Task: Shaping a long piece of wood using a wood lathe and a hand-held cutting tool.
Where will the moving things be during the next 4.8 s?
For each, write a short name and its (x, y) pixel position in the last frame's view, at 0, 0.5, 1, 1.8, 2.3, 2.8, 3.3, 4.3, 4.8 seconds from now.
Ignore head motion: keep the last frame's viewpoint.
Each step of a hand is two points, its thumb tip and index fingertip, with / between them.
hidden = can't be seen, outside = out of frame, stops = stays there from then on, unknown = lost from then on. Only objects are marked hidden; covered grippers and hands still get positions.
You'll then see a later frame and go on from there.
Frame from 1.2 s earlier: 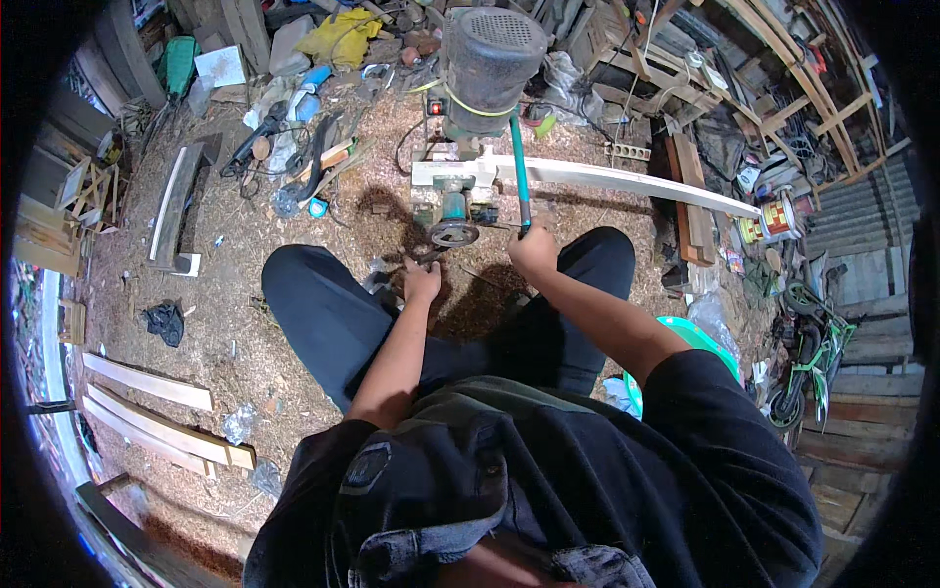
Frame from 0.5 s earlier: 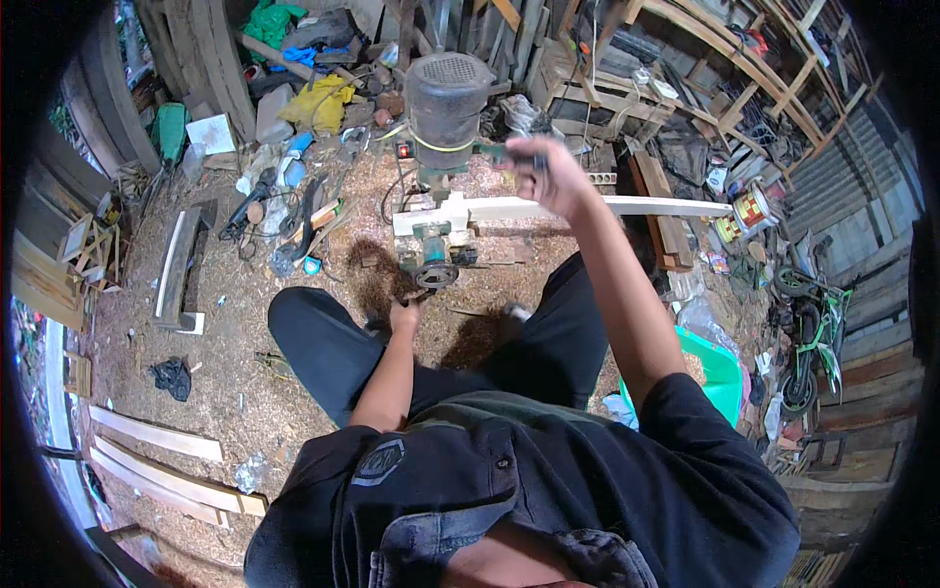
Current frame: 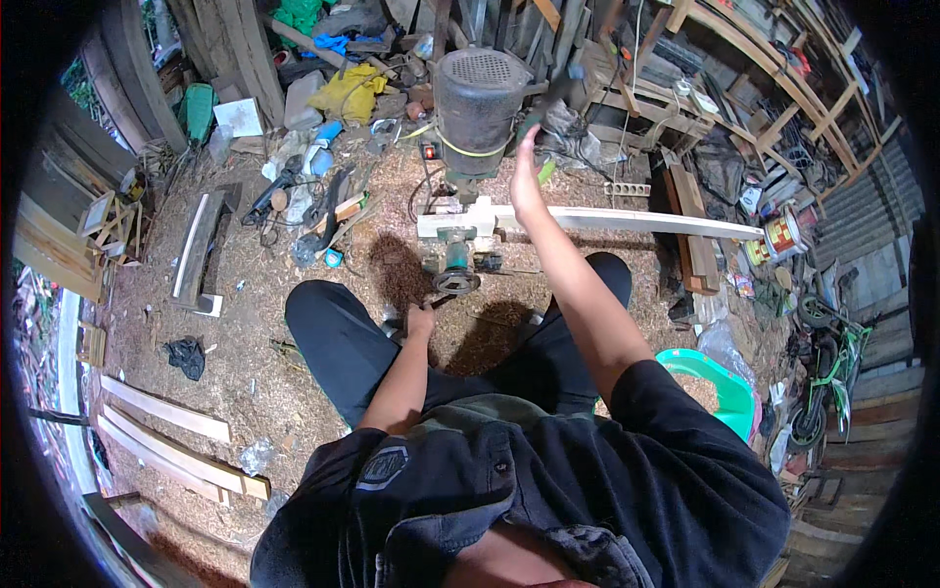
teal machine lever with black grip: (549, 100) (537, 76) (537, 76) (537, 76) (537, 76) (539, 41) (558, 77) (539, 41) (532, 55)
metal crank handle with black knob: (433, 301) (434, 304) (457, 301) (486, 305) (492, 299) (488, 298) (488, 298) (488, 298) (497, 301)
left hand: (427, 302)/(417, 307) (433, 304)/(431, 317) (462, 302)/(451, 309) (500, 307)/(482, 307) (495, 298)/(480, 305) (481, 299)/(466, 265) (486, 303)/(467, 268) (489, 309)/(472, 268) (481, 306)/(478, 266)
right hand: (538, 108)/(533, 99) (524, 231)/(507, 244) (541, 265)/(531, 272) (529, 299)/(534, 299) (525, 190)/(522, 191) (561, 17)/(527, 26) (589, 55)/(546, 61) (553, 19)/(538, 22) (504, 309)/(509, 313)

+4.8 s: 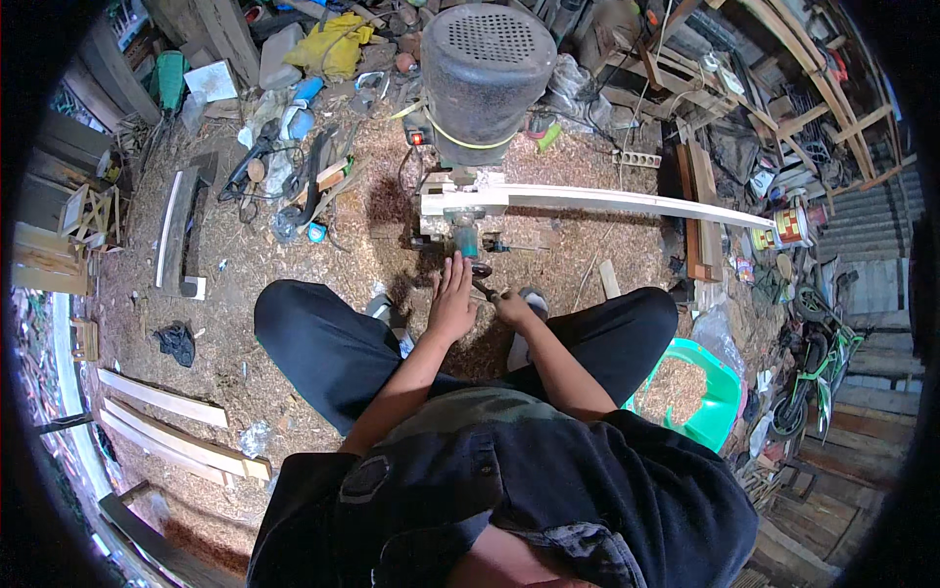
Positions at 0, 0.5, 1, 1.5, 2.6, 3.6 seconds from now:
teal machine lever with black grip: (544, 28) (533, 38) (524, 46) (524, 46) hidden hidden
left hand: (470, 301)/(466, 259) (462, 306)/(458, 262) (463, 311)/(452, 274) (478, 345)/(473, 318) (464, 320)/(449, 319) (472, 355)/(459, 350)
right hand: (493, 293)/(499, 295) (476, 289)/(477, 297) (488, 281)/(492, 292) (502, 245)/(502, 251) (482, 246)/(486, 253) (497, 241)/(487, 245)

